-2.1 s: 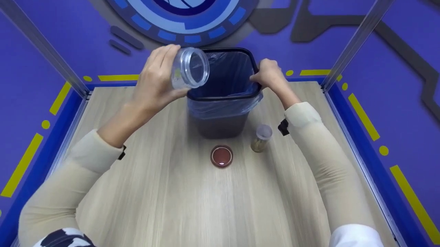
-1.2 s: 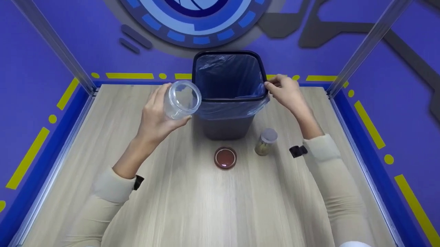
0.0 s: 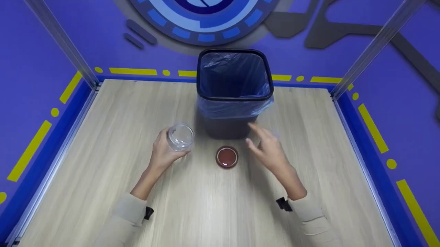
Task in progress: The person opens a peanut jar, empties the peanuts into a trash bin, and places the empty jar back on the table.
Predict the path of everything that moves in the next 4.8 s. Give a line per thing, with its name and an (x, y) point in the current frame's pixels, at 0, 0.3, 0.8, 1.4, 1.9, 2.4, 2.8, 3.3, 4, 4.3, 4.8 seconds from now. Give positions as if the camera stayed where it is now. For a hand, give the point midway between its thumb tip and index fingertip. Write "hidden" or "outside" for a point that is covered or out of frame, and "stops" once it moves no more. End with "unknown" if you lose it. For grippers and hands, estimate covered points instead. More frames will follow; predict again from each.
wide clear glass jar: (179, 138) (183, 141) (182, 144) (178, 147) stops
left hand: (184, 142) (187, 146) (186, 149) (182, 151) (178, 145) (205, 143) (231, 142) (255, 146) (267, 146) stops
right hand: (251, 134) (233, 146) (216, 154) (212, 156) (225, 150) (253, 136) (277, 131) (283, 137) (284, 140) unknown

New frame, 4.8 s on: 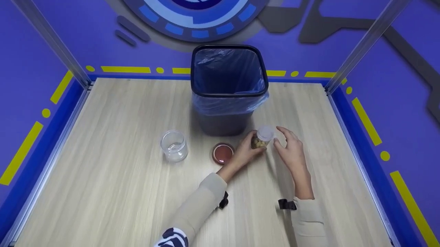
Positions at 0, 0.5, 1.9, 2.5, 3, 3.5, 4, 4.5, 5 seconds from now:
slim clear peanut jar: (261, 139) (256, 137) (214, 138) (210, 139) (209, 128) (212, 124) stops
small translucent plastic lid: (265, 133) (262, 132) (226, 133) (221, 133) (220, 124) (223, 121) (225, 123) (228, 126) (227, 122)
left hand: (265, 142) (259, 141) (216, 140) (211, 140) (209, 129) (212, 125) stops
right hand: (278, 135) (273, 135) (239, 135) (227, 132) (223, 123) (225, 121) (226, 124) (227, 127) (228, 123)

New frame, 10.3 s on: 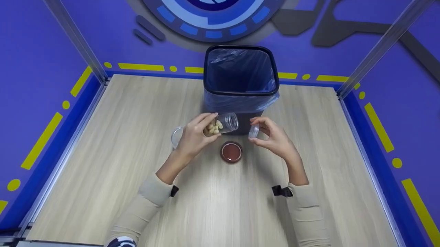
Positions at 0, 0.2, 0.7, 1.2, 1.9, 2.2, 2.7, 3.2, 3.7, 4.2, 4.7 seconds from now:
slim clear peanut jar: (221, 125) (221, 125) (220, 125) (218, 125) (214, 121) (213, 119) (211, 113) (211, 110) (214, 105) (216, 75) (218, 57)
small translucent plastic lid: (254, 131) (254, 136) (258, 142) (258, 148) stops
left hand: (222, 127) (221, 127) (220, 127) (219, 127) (215, 125) (215, 123) (211, 117) (212, 114) (213, 110) (214, 80) (215, 56)
right hand: (255, 135) (258, 139) (259, 142) (259, 147) (259, 149) (263, 140) (276, 118) (282, 84) (275, 82) stops

